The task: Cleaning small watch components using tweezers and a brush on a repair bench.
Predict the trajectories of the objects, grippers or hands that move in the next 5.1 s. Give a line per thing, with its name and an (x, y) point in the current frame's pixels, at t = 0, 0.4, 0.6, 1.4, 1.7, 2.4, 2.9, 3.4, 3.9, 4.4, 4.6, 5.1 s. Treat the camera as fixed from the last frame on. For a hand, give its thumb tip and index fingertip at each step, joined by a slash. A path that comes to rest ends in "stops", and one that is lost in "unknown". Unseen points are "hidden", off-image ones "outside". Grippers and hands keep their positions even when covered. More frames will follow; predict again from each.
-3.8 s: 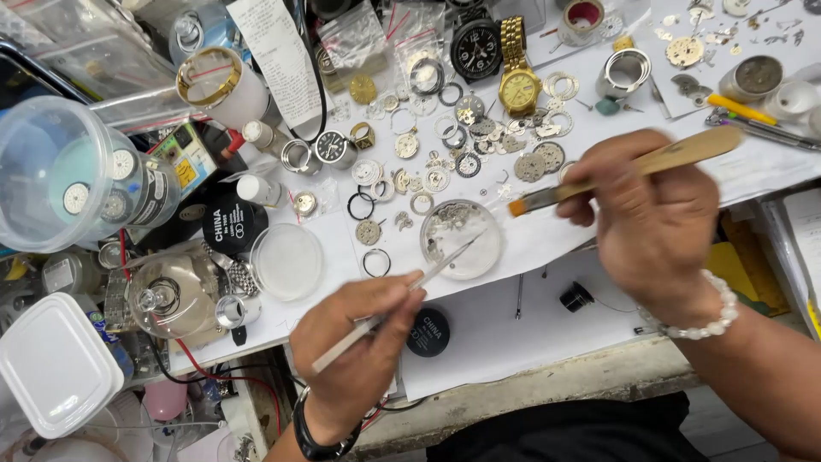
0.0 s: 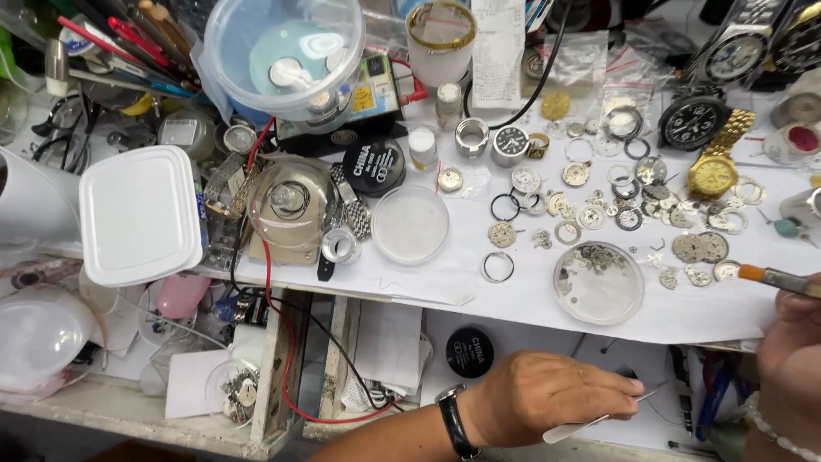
steel tweezers: (603, 415) (610, 417) (620, 426) (552, 310) (554, 310) (565, 348) (575, 344) (574, 346) (567, 343) (563, 343) (566, 342) (630, 332)
wooden brush with orange bristles: (798, 285) (793, 289) (800, 280) (709, 290) (717, 293) (752, 299) (711, 298) (716, 298) (708, 282) (706, 288) (712, 289) outside
small curved metal lever: hidden hidden hidden hidden hidden hidden (614, 285) (610, 286) hidden hidden hidden (659, 277)
left hand: (610, 409)/(632, 409) (611, 416)/(639, 416) (629, 419)/(646, 413) (571, 294)/(575, 296) (568, 293)/(578, 297) (580, 337)/(585, 331) (588, 333)/(594, 334) (589, 339)/(585, 340) (580, 334)/(580, 337) (578, 333)/(575, 336) (580, 332)/(577, 336) (650, 325)/(644, 325)
right hand: outside/(813, 304) (800, 284)/(760, 263) (778, 275)/(753, 244) (681, 284)/(673, 266) (690, 283)/(681, 266) (726, 287)/(710, 273) (685, 290)/(677, 279) (694, 289)/(680, 282) (671, 283)/(665, 275) (669, 281)/(664, 286) (681, 280)/(676, 291) outside

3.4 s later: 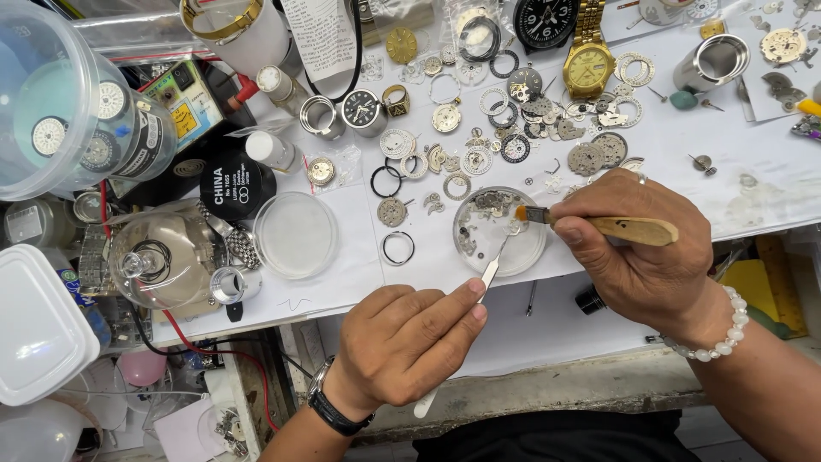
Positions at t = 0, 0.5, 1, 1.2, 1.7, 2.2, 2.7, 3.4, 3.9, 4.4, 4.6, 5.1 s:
steel tweezers: (462, 326) (455, 324) (452, 325) (453, 324) (502, 301) (509, 243) (417, 294) (454, 309) (453, 327) (447, 326) (447, 328) (427, 317)
wooden brush with orange bristles: (597, 225) (582, 212) (583, 218) (592, 215) (766, 133) (741, 151) (687, 179) (614, 214) (565, 207) (538, 196) (542, 194) (638, 193)
small curved metal lever: (512, 230) hidden hidden hidden (550, 208) (548, 166) stops
small round silver watch plate: hidden hidden hidden hidden hidden hidden hidden (491, 208) (503, 231) stops
left hand: (476, 313)/(472, 316) (466, 310)/(467, 314) (465, 309)/(462, 314) (466, 308)/(464, 314) (520, 287)/(516, 288) (519, 222)/(523, 224) (454, 273)/(441, 262) (468, 295)/(465, 297) (466, 312)/(463, 317) (457, 308)/(458, 315) (458, 308)/(457, 317) (444, 306)/(447, 293)
right hand: (569, 224)/(562, 215) (542, 226)/(542, 213) (542, 223)/(546, 225) (555, 217)/(561, 225) (775, 107)/(706, 134) (735, 133)/(670, 149) (689, 170)/(661, 160) (597, 209)/(574, 196) (538, 216)/(540, 209) (510, 210)/(511, 213) (519, 204)/(525, 203) (611, 187)/(589, 190)

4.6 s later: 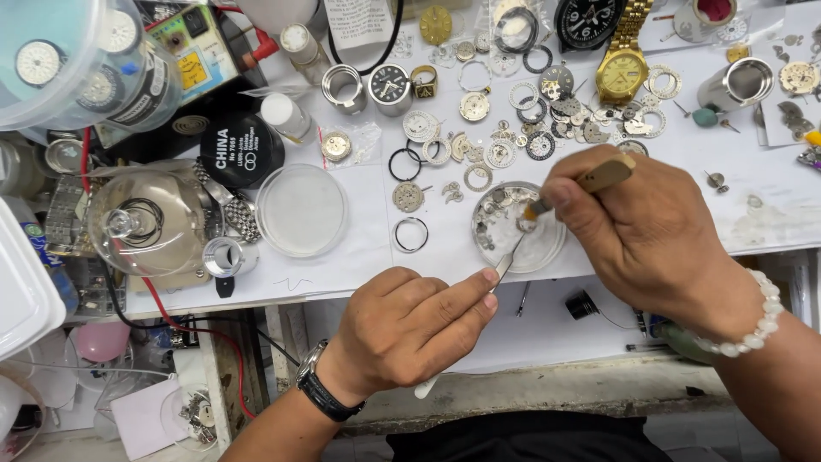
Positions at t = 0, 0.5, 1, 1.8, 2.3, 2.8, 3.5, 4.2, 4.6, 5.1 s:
steel tweezers: (471, 316) (455, 302) (424, 230) (429, 229) (441, 156) (443, 159) (468, 321) (415, 324) (400, 330) (397, 333)
wooden brush with orange bristles: (579, 189) (674, 198) (612, 240) (701, 212) (751, 183) (746, 186) (639, 225) (582, 234) (559, 243) (567, 229)
small round silver watch plate: (526, 225) (525, 230) (525, 235) (528, 234) (543, 166) (536, 174) (529, 173) stops
left hand: (484, 296)/(483, 305) (474, 292)/(477, 280) (459, 228)/(441, 224) (462, 229)/(442, 224) (480, 153)/(456, 151) (479, 161)/(457, 154) (476, 303)/(485, 296) (447, 302)/(431, 296) (434, 310)/(414, 302) (432, 312)/(414, 304)
right hand: (557, 196)/(556, 197) (650, 188)/(621, 191) (583, 238)/(582, 230) (690, 198)/(656, 196) (782, 159)/(727, 172) (768, 167)/(711, 182) (620, 227)/(601, 201) (550, 243)/(546, 227) (538, 251)/(529, 237) (538, 240)/(535, 232)

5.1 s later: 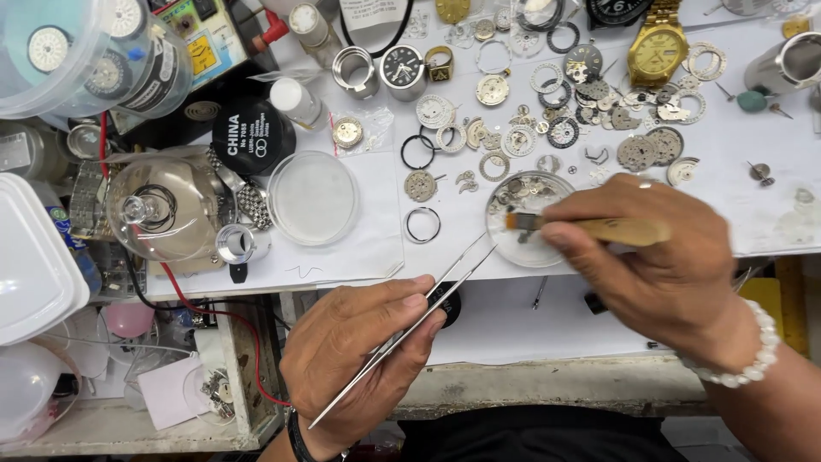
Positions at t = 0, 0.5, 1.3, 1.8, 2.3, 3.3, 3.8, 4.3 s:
steel tweezers: (402, 332) (397, 334) (442, 299) (444, 295) (444, 290) (466, 292) stops
wooden brush with orange bristles: (586, 227) (617, 210) (629, 237) (666, 220) (683, 213) (640, 214) (616, 229) (624, 222)
tiny round metal gear: hidden hidden (520, 231) (520, 232) (522, 229) (541, 238) (541, 237) (545, 232)
left hand: (439, 311)/(419, 304) (436, 312)/(415, 304) (478, 283)/(467, 269) (479, 276)/(471, 265) (479, 269)/(471, 259) (499, 271)/(494, 272) stops
right hand: (554, 238)/(552, 229) (573, 216)/(570, 208) (596, 243)/(581, 225) (635, 210)/(621, 205) (655, 203)/(636, 202) (595, 220)/(599, 216) (580, 234)/(592, 224) (584, 241)/(588, 235)

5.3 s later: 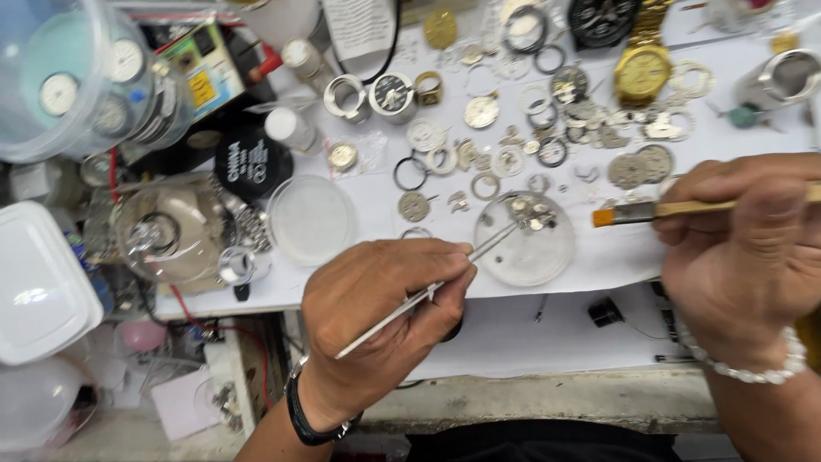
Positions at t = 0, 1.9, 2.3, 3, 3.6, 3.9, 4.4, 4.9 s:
steel tweezers: (427, 290) (418, 417) (427, 398) (387, 330) (411, 313) (420, 290) (424, 281) (450, 291)
wooden brush with orange bristles: (718, 205) (761, 209) (704, 212) (576, 229) (600, 224) (666, 211) (649, 214) (668, 234)
left hand: (466, 265)/(458, 261) (462, 423)/(435, 418) (442, 404)/(441, 408) (427, 319)/(408, 302) (447, 296)/(429, 287) (449, 276)/(433, 266) (450, 269)/(439, 259) (475, 282)/(470, 272)
right hand: (777, 185)/(718, 197) (808, 201)/(732, 198) (785, 203)/(716, 196) (531, 243)/(538, 219) (563, 235)/(559, 226) (640, 209)/(620, 198) (618, 213)/(601, 197) (633, 233)/(617, 215)

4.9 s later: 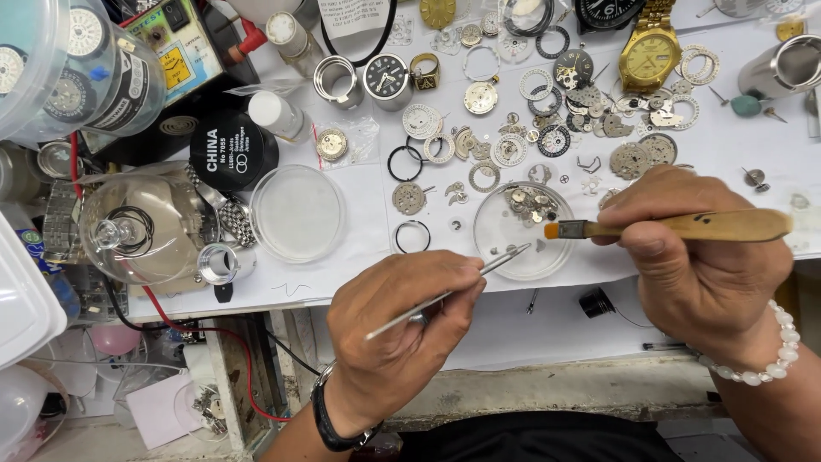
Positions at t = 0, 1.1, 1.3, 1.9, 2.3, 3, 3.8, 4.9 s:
steel tweezers: (446, 291) (483, 248) (510, 207) (491, 233) (445, 236) (435, 271) (438, 265) (480, 331)
wooden brush with orange bristles: (667, 228) (776, 190) (783, 192) (756, 203) (726, 200) (724, 214) (715, 219) (633, 231)
left hand: (472, 281)/(468, 272) (527, 236)/(524, 223) (546, 202)/(541, 189) (517, 234)/(508, 220) (481, 232)/(466, 217) (460, 265)/(449, 258) (464, 256)/(457, 250) (480, 318)/(500, 319)
right hand: (632, 229)/(614, 209) outside/(750, 181) outside/(739, 182) (781, 200)/(713, 177) (785, 201)/(708, 186) (754, 219)/(701, 190) (735, 222)/(690, 198) (602, 230)/(597, 224)

